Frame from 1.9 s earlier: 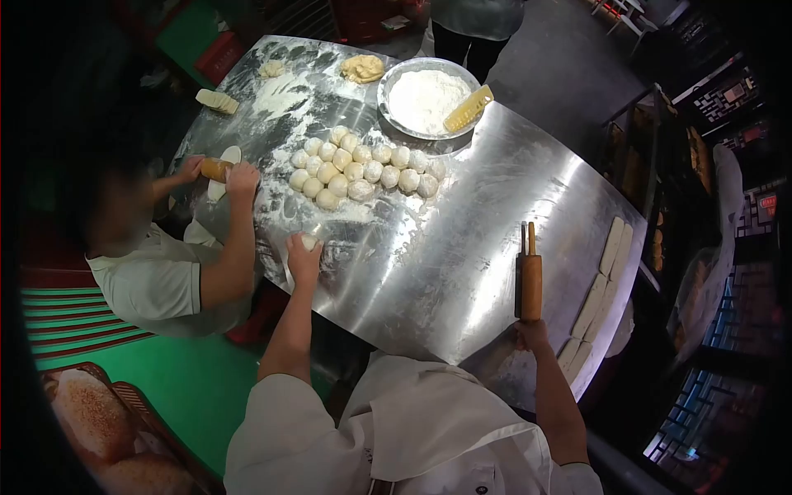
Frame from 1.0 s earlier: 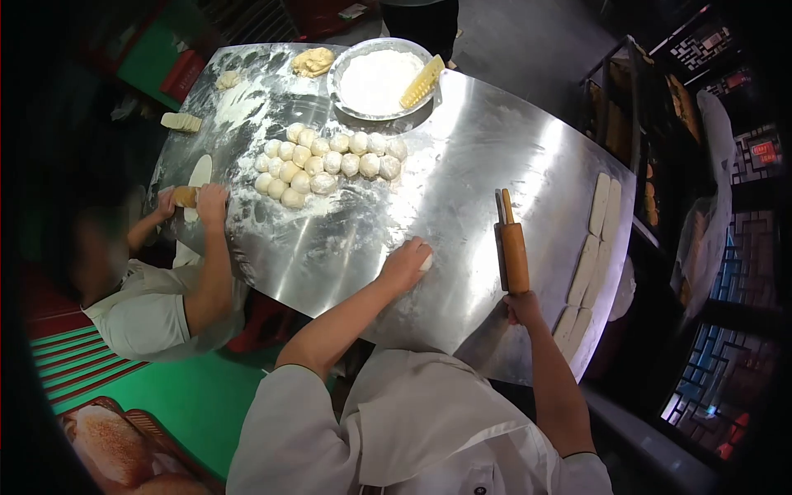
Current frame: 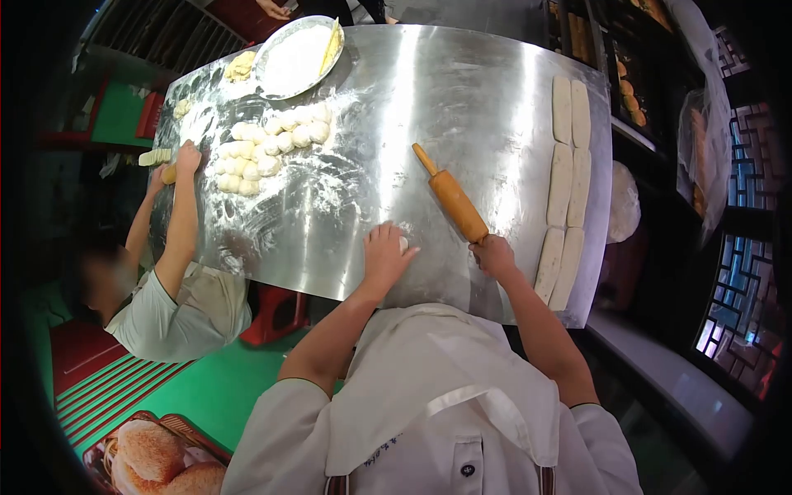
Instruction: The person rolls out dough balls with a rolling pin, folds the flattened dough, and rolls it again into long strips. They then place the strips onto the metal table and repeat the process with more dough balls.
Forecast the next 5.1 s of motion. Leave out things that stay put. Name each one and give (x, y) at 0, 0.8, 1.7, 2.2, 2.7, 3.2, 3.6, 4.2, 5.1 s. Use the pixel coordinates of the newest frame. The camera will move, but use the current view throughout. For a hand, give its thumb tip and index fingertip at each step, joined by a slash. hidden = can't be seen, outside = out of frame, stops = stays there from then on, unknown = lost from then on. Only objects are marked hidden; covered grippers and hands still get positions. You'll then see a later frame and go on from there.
wooden rolling pin: (458, 205) (403, 247) (403, 258) (459, 230) (463, 221) (456, 222) (410, 256) (399, 252) (408, 258)
piece of pale speckled dough: (398, 245) (394, 233) (396, 234) (286, 179) (354, 222) (350, 187) (401, 237) (403, 229) (377, 223)
left hand: (410, 254)/(401, 237) (358, 220)/(345, 190) (378, 242)/(370, 216) (286, 186)/(282, 187) (336, 220)/(330, 221) (362, 212)/(360, 201) (359, 239)/(356, 236) (364, 229)/(360, 241) (349, 219)/(340, 219)
right hand: (472, 248)/(481, 258) (434, 258)/(450, 248) (447, 249)/(454, 262) (485, 261)/(494, 248) (484, 262)/(495, 243) (485, 252)/(487, 256) (458, 263)/(464, 275) (443, 240)/(450, 248) (450, 257)/(460, 265)

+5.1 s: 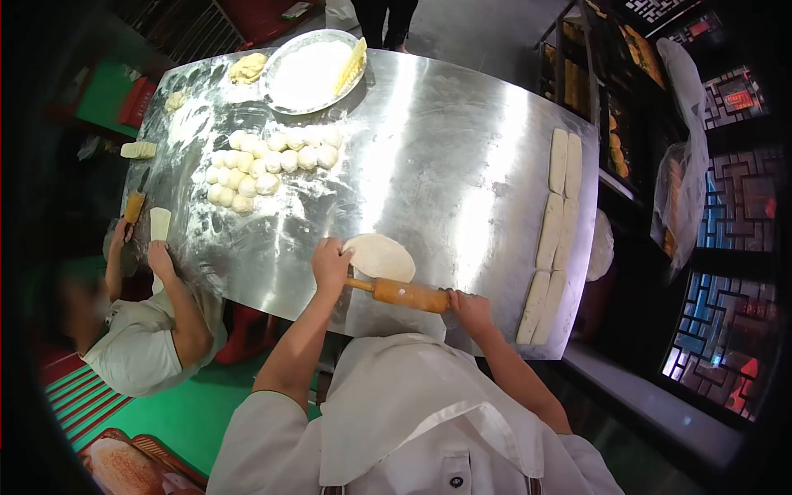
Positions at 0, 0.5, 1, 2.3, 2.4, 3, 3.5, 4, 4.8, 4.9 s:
wooden rolling pin: (411, 296) (408, 304) (408, 304) (408, 304) (408, 304) (470, 306) (466, 288) (382, 268) (389, 288) (388, 259)
piece of pale speckled dough: (380, 259) (336, 253) (338, 254) (301, 225) (303, 224) (387, 252) stops
left hand: (352, 252)/(342, 251) (311, 256)/(303, 263) (315, 253)/(305, 252) (317, 251)/(315, 242) (322, 245)/(317, 237) (391, 288)/(390, 278) (338, 263)/(338, 260) (333, 261)/(333, 265) (351, 293)/(349, 294) (350, 258)/(347, 267)
right hand: (449, 296)/(456, 303) (441, 247)/(437, 240) (437, 275)/(443, 252) (449, 197)/(439, 165) (456, 216)/(466, 198) (506, 314)/(504, 326) (513, 293)/(514, 309) (427, 262)/(435, 273) (431, 278)/(438, 286) (432, 247)/(439, 260)

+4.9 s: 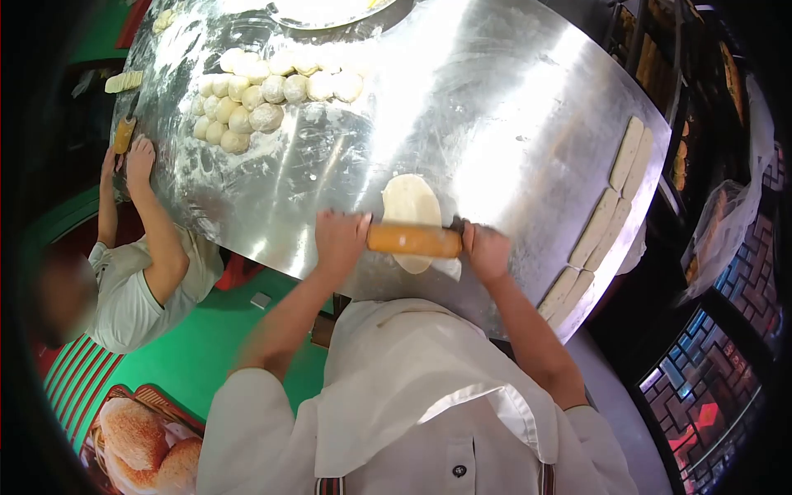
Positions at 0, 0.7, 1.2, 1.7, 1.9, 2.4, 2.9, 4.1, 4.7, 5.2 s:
wooden rolling pin: (413, 240) (420, 257) (475, 258) (452, 265) (417, 262) (428, 195) (415, 236) (445, 166) (443, 275) (428, 266)
piece of pale speckled dough: (412, 220) (419, 223) (261, 173) (421, 245) (423, 235) (426, 212) (425, 210) (432, 203) (435, 213) (432, 219)
left hand: (365, 221)/(360, 230) (413, 191)/(401, 186) (267, 164)/(262, 166) (389, 277)/(387, 271) (373, 237)/(364, 242) (381, 151)/(375, 161) (368, 215)/(361, 228) (396, 131)/(382, 146) (397, 263)/(393, 265) (381, 246)/(373, 252)
right hand: (466, 224)/(470, 238) (471, 249)/(474, 257) (514, 277)/(505, 291) (497, 279)/(496, 290) (469, 253)/(471, 264) (492, 173)/(495, 190) (471, 229)/(473, 242) (500, 139)/(506, 158) (489, 266)/(490, 273) (474, 256)/(479, 266)

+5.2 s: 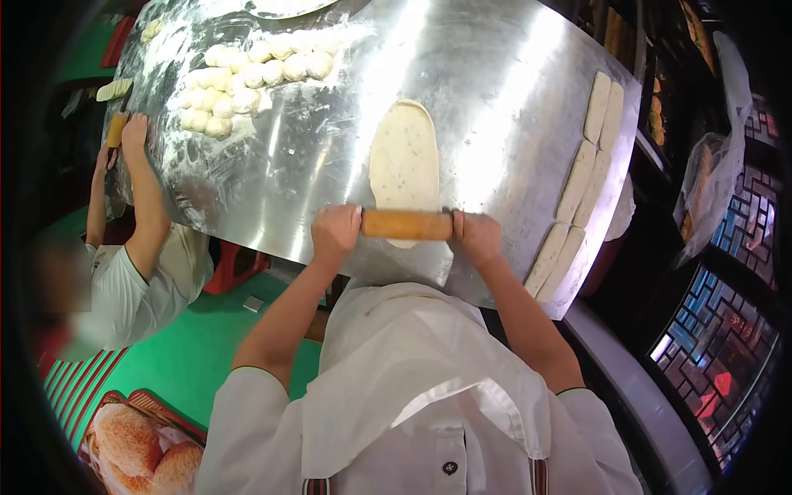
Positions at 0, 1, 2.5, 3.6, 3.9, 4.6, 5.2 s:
wooden rolling pin: (407, 225) (405, 195) (493, 169) (496, 168) (495, 169) (379, 210) (380, 166)
piece of pale speckled dough: (405, 173) (404, 158) (410, 200) (282, 126) (302, 125) (377, 173) (373, 158)
left hand: (359, 210)/(352, 219) (358, 182)/(352, 193) (404, 210)/(410, 204) (230, 158)/(234, 146) (314, 167)/(317, 141) (328, 195)/(328, 191) (326, 149)/(322, 156)
right hand: (454, 215)/(462, 227) (452, 177)/(458, 188) (508, 208)/(499, 227) (510, 206)/(501, 227) (510, 205)/(500, 227) (429, 196)/(439, 208) (429, 138)/(437, 145)

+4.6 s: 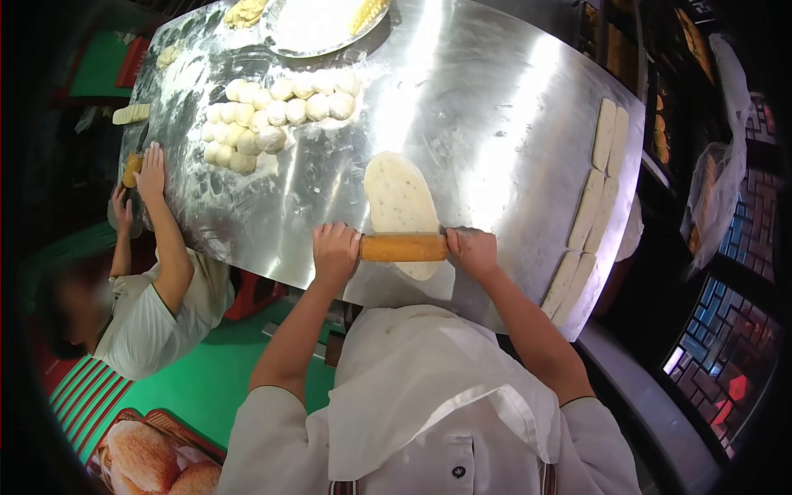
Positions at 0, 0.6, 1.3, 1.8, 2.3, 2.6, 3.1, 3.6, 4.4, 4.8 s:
wooden rolling pin: (403, 247) (403, 205) (505, 192) stops
piece of pale speckled dough: (402, 214) (399, 201) (404, 216) (414, 235) (411, 235) (409, 223) (409, 221) (417, 231) (412, 240) (419, 247)
left hand: (355, 233)/(355, 229) (351, 189)/(347, 195) (379, 150)/(373, 147) (404, 243)/(402, 240) (419, 284)/(417, 279) (399, 221)/(397, 219) (420, 259)/(427, 241) (412, 226)/(414, 216) (432, 221)/(425, 195) (414, 252)/(402, 244)
right hand: (450, 233)/(459, 243) (448, 177)/(456, 184) (518, 228)/(510, 250) stops

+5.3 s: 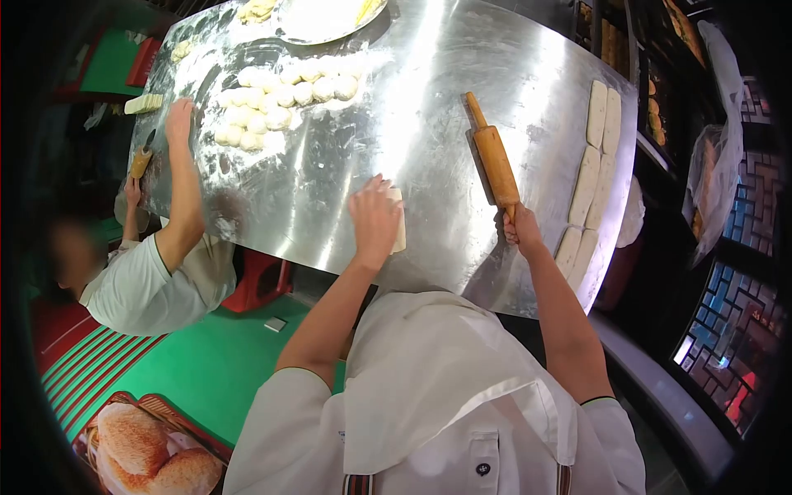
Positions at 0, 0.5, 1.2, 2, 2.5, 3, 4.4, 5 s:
wooden rolling pin: (496, 166) (398, 226) (400, 224) (403, 198) (460, 188) (486, 184) (398, 162) (397, 249)
piece of pale speckled dough: (392, 220) (390, 219) (387, 211) (382, 205) (385, 215) (389, 212) (389, 195) (387, 207)
left hand: (400, 210)/(387, 195) (345, 213)/(342, 209) (352, 206)/(348, 215) (346, 173)/(344, 188) (367, 255)/(353, 217) (401, 261)/(412, 233) (350, 128)/(343, 147) (352, 236)/(349, 240)
right hand: (514, 201)/(508, 221) (449, 216)/(459, 228) (446, 202)/(455, 216) (443, 172)/(451, 181) (491, 213)/(492, 227) (511, 215)/(500, 237) (446, 130)/(456, 146) (440, 239)/(447, 248)

